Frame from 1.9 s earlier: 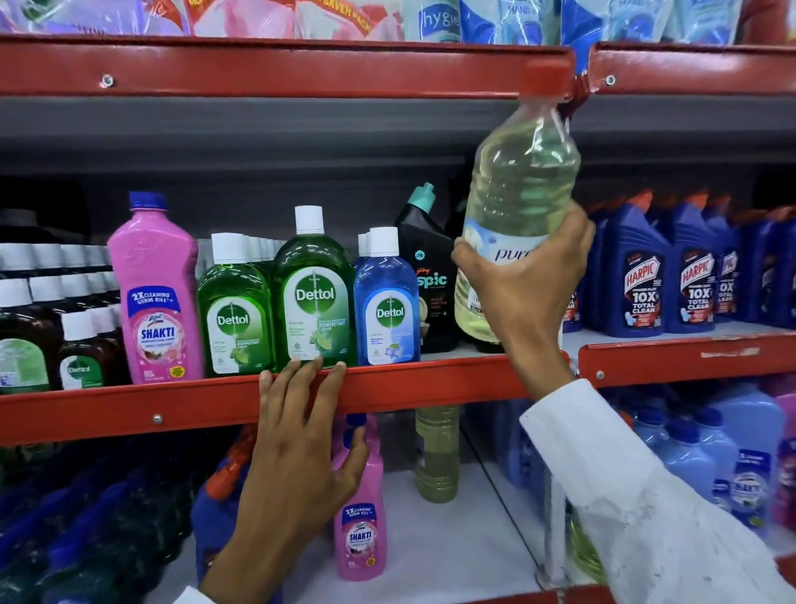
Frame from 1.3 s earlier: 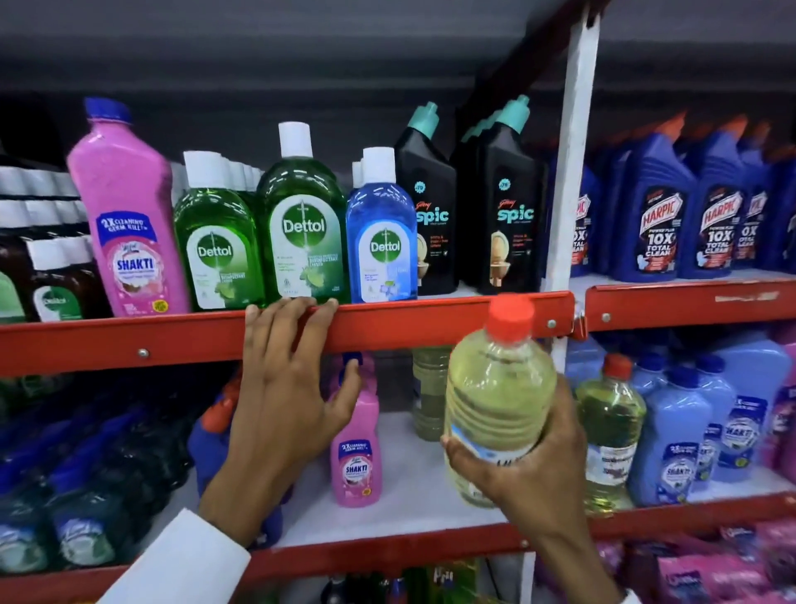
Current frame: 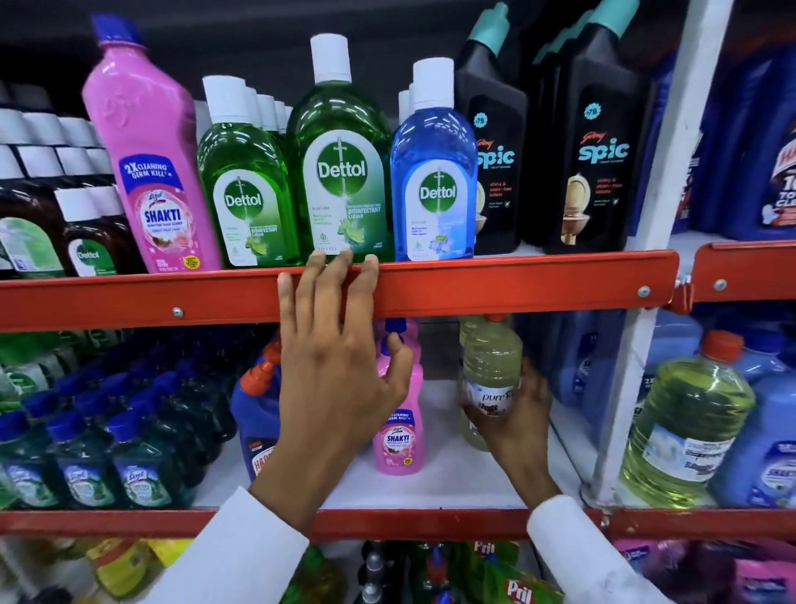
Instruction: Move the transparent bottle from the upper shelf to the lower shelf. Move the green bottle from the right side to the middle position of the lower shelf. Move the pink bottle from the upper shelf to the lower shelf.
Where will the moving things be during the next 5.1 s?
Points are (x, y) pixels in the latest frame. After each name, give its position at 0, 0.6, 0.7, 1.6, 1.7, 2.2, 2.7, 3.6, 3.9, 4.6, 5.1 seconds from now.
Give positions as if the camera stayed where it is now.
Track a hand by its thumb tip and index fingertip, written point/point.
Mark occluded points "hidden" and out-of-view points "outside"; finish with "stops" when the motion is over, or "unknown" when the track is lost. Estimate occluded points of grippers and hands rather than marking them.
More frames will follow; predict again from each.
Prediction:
yellow-green bottle with red cap: (685, 426) (690, 419) (687, 416) (649, 410) (594, 414) (513, 417) stops
pink Shakti bottle with blue cap: (152, 156) (152, 156) (152, 156) (152, 156) (152, 156) (152, 156) (152, 156) (140, 164) (134, 160) (253, 225) (400, 412)
left hand: (388, 333)/(364, 264) (496, 321)/(467, 249) (496, 322)/(467, 251) (497, 329)/(470, 253) (493, 330)/(473, 252) (475, 338)/(471, 252) (439, 338)/(431, 269) (232, 343)/(218, 287) (226, 344)/(221, 291) (254, 339)/(213, 271) (250, 331)/(216, 271)
right hand: (465, 404)/(512, 358) (635, 443)/(741, 431) (632, 437)/(729, 426) (585, 442)/(675, 407) (541, 444)/(625, 403) (472, 426)/(534, 396) (476, 408)/(565, 369) (90, 122)/(129, 0) (85, 124)/outside (132, 187)/outside (356, 407)/(418, 331)

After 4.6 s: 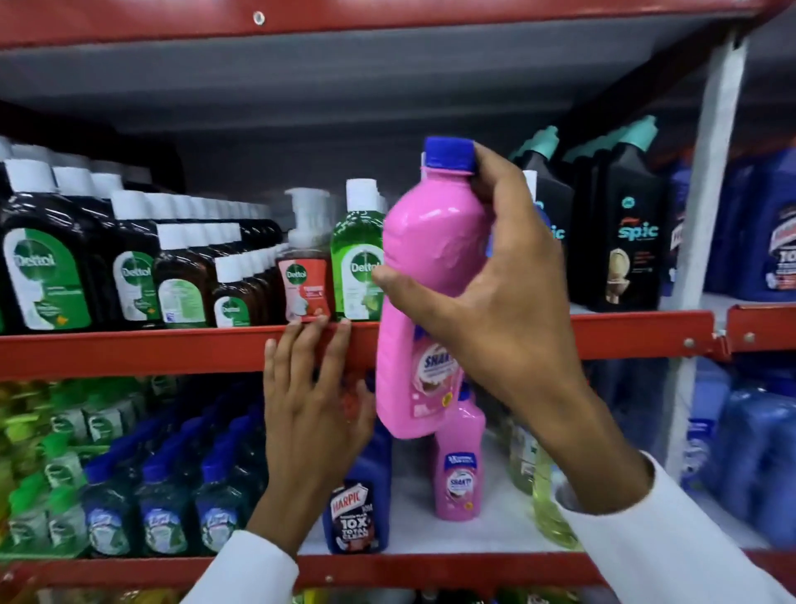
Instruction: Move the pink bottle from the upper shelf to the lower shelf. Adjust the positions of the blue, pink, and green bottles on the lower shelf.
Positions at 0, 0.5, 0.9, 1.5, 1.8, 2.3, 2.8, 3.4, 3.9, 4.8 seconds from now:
pink Shakti bottle with blue cap: (429, 293) (488, 452) (469, 475) stops
left hand: (362, 384)/(336, 325) (361, 377)/(339, 326) (359, 379)/(340, 325) (348, 392)/(336, 341) (317, 503)/(307, 477) (354, 537)/(340, 495) (352, 536)/(334, 492) (455, 529)/(429, 490) (461, 527)/(442, 499) (467, 528)/(437, 498)
right hand: (376, 269)/(460, 155) (454, 445)/(506, 378) (439, 466)/(482, 409) (429, 470)/(489, 411) (413, 510)/(407, 477) (386, 543)/(388, 513) (387, 546)/(388, 506) (499, 541)/(499, 497) (488, 530)/(488, 500) (500, 539)/(496, 500)

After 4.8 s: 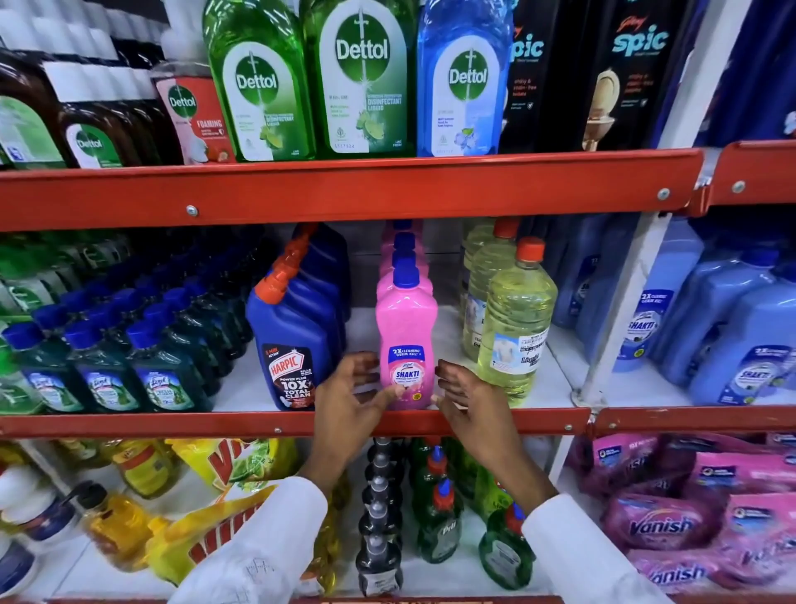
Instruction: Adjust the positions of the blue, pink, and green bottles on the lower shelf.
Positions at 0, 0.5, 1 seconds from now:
left hand: (403, 387)/(378, 362) (520, 390)/(487, 358) (520, 392)/(486, 346)
right hand: (435, 396)/(437, 364) (546, 400)/(547, 354) (533, 397)/(526, 351)

